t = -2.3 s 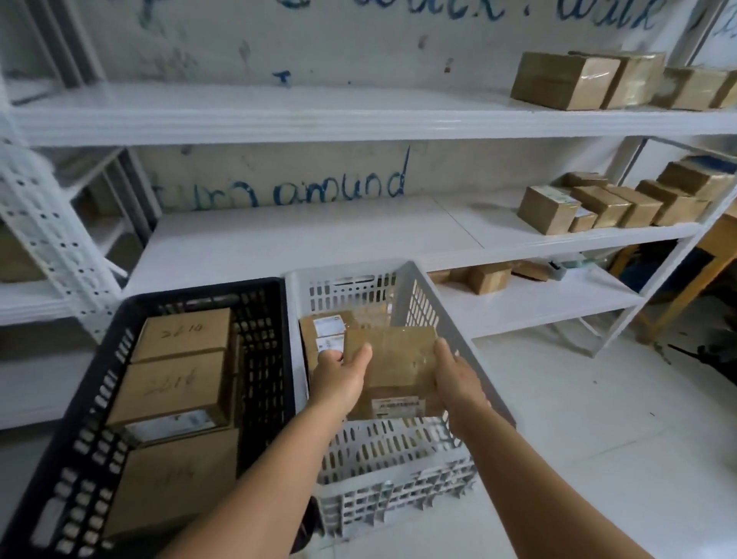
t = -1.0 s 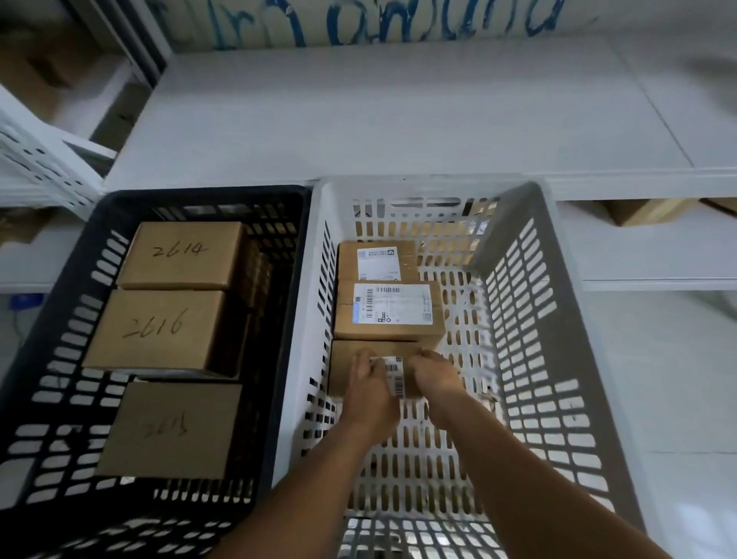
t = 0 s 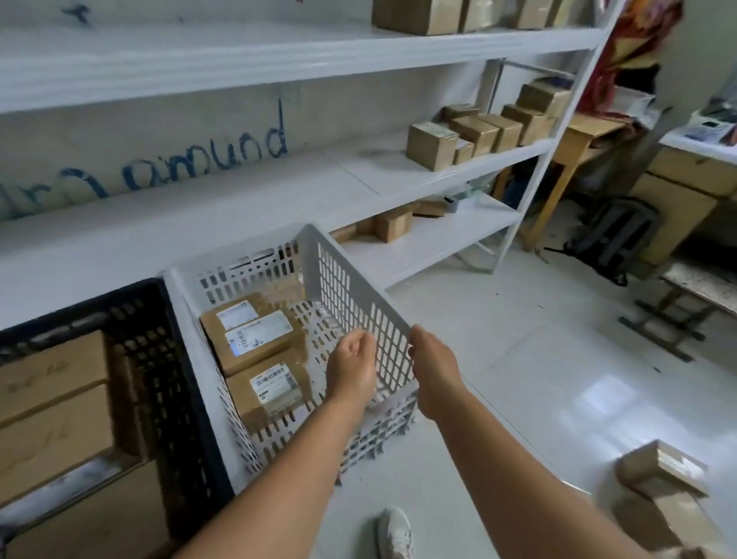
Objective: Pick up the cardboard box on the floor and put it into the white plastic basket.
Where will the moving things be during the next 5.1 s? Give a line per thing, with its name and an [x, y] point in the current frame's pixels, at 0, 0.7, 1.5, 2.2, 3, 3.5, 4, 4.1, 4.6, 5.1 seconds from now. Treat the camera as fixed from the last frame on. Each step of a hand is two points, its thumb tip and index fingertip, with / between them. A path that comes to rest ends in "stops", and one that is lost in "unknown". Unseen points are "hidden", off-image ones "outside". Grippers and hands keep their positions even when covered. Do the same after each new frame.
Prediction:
taped cardboard box with large pale label and yellow corner: hidden [547, 501] [547, 501] [557, 510] [587, 516] [677, 475] [640, 433] [629, 421] [559, 376] [458, 325]
left hand: [368, 329]/[364, 327] [621, 439]/[631, 453] [662, 471]/[659, 488] [581, 471]/[571, 475] [605, 468]/[601, 475] [690, 431]/[661, 420] [659, 391]/[638, 401] [638, 379]/[622, 397] [549, 341]/[553, 362] [429, 324]/[431, 310]
right hand: [412, 336]/[398, 343] [686, 472]/[660, 471] outside [608, 490]/[606, 500] [647, 477]/[633, 502] outside outside/[731, 430] outside/[715, 402] [657, 369]/[623, 382] [525, 341]/[516, 319]

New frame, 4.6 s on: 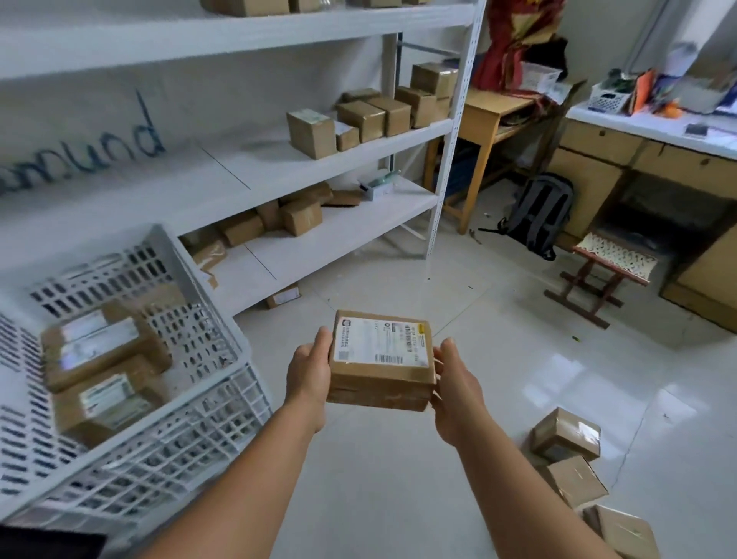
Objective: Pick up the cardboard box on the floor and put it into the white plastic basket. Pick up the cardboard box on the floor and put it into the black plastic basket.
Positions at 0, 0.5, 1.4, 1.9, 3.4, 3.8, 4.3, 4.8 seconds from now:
taped cardboard box with large pale label and yellow corner: [381, 360] [239, 319] [148, 399] [153, 419] [99, 439] [99, 439] hidden hidden
left hand: [324, 328]/[341, 348] [158, 323]/[159, 308] [79, 397]/[86, 396] [112, 434]/[121, 435] [153, 367]/[170, 384] [333, 400]/[341, 422] [565, 472]/[566, 485] [655, 465]/[651, 472]
right hand: [438, 346]/[417, 361] [274, 331]/[267, 308] [144, 356]/[158, 367] [164, 396]/[167, 401] [220, 360]/[211, 378] [392, 424]/[380, 436] [638, 519]/[630, 525] outside/[731, 519]

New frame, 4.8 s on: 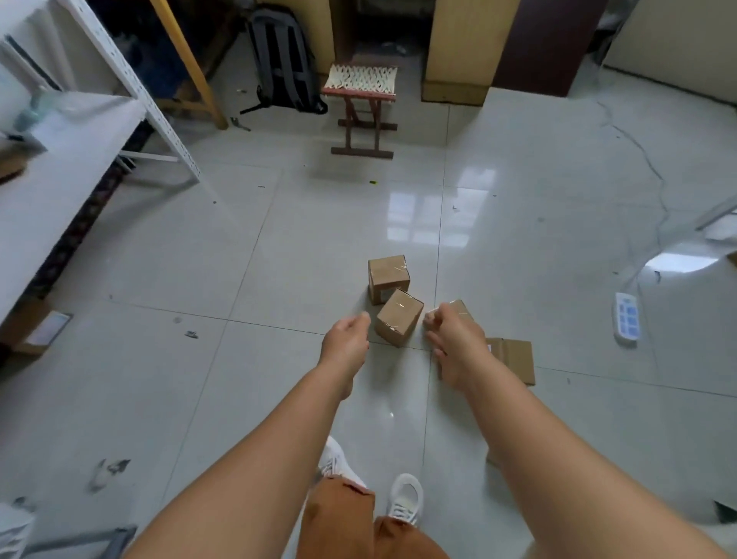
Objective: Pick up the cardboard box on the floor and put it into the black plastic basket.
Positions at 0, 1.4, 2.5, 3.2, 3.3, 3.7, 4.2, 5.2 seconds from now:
cardboard box with white label and handwriting beside it: [400, 317] [404, 306] [393, 288] [352, 223] [342, 218] [308, 215] [149, 269] hidden
left hand: [363, 316]/[366, 322] [412, 315]/[393, 288] [368, 283]/[361, 271] [275, 187]/[306, 201] [257, 185]/[293, 198] [243, 224]/[239, 216] [32, 332]/[16, 314] unknown
right hand: [435, 313]/[430, 317] [423, 299]/[425, 297] [432, 273]/[428, 279] [412, 175]/[392, 204] [409, 172]/[387, 197] [365, 185]/[360, 197] [214, 210]/[215, 209] unknown

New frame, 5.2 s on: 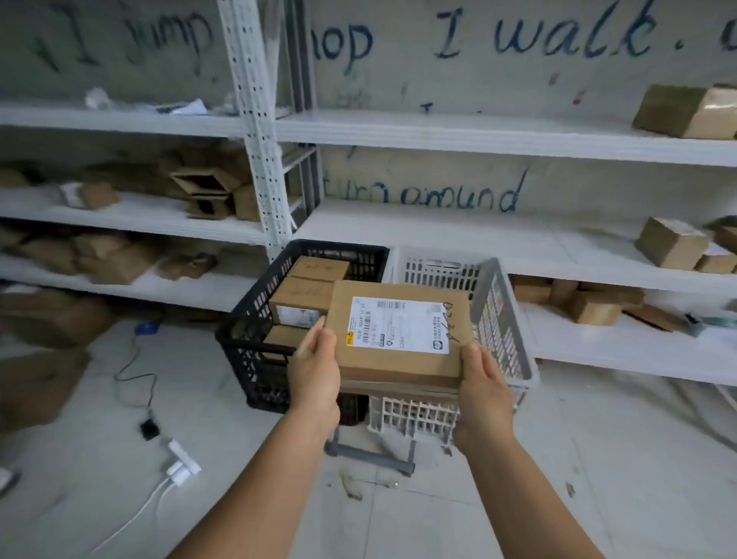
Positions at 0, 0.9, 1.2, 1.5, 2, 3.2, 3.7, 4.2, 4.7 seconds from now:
cardboard box with white label and handwriting beside it: [397, 340] [309, 298] [309, 314] [302, 321] [288, 325] hidden hidden hidden hidden
left hand: [327, 329]/[327, 312] [267, 287]/[262, 276] [277, 314]/[278, 300] [273, 316]/[276, 305] [284, 315]/[283, 299] [592, 519]/[611, 517] outside outside unknown
right hand: [474, 345]/[466, 336] [340, 298]/[339, 296] [334, 316]/[328, 319] [327, 320]/[325, 332] [322, 324]/[328, 333] outside outside unknown

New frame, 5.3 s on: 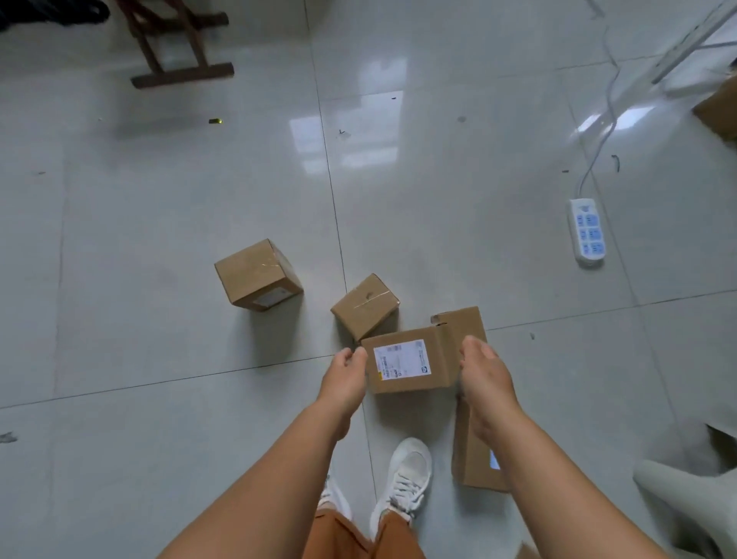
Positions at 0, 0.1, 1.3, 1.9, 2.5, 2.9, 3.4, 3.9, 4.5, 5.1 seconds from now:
cardboard box marked 2612: [405, 360] [407, 360] [400, 327] [316, 243] outside hidden hidden hidden hidden hidden
left hand: [360, 350]/[356, 355] [362, 348]/[358, 351] [301, 295]/[334, 306] [16, 206]/[121, 235] unknown
right hand: [465, 341]/[452, 340] [453, 339]/[440, 343] [481, 279]/[458, 297] [437, 202]/[406, 216] unknown

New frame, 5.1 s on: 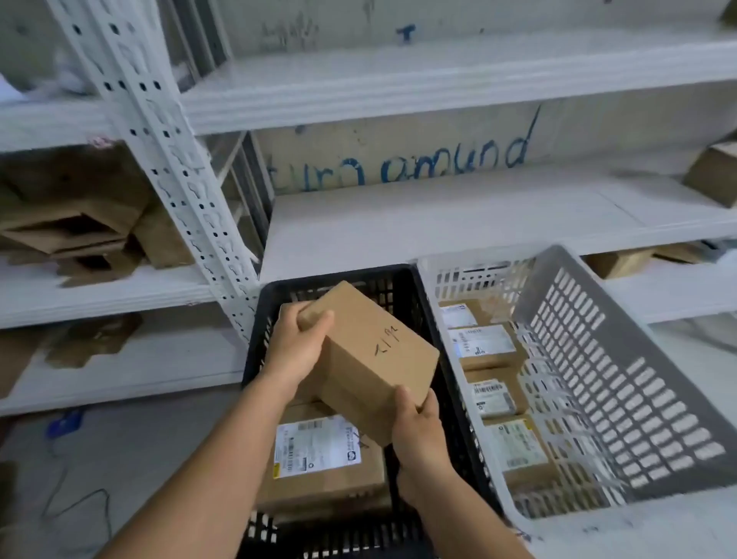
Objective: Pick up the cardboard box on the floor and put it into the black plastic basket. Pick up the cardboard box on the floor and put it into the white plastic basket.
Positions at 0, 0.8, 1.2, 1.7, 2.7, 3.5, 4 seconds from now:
cardboard box marked 2612: [366, 360] [380, 336] [397, 340] [392, 356] [397, 366] [397, 366] hidden
left hand: [328, 307]/[317, 300] [403, 289]/[374, 272] [420, 301]/[392, 271] [398, 323]/[401, 289] [376, 337]/[380, 328] outside outside
right hand: [402, 385]/[418, 379] [409, 368]/[404, 383] [410, 370]/[403, 380] [399, 365]/[394, 375] [412, 371]/[424, 366] outside unknown

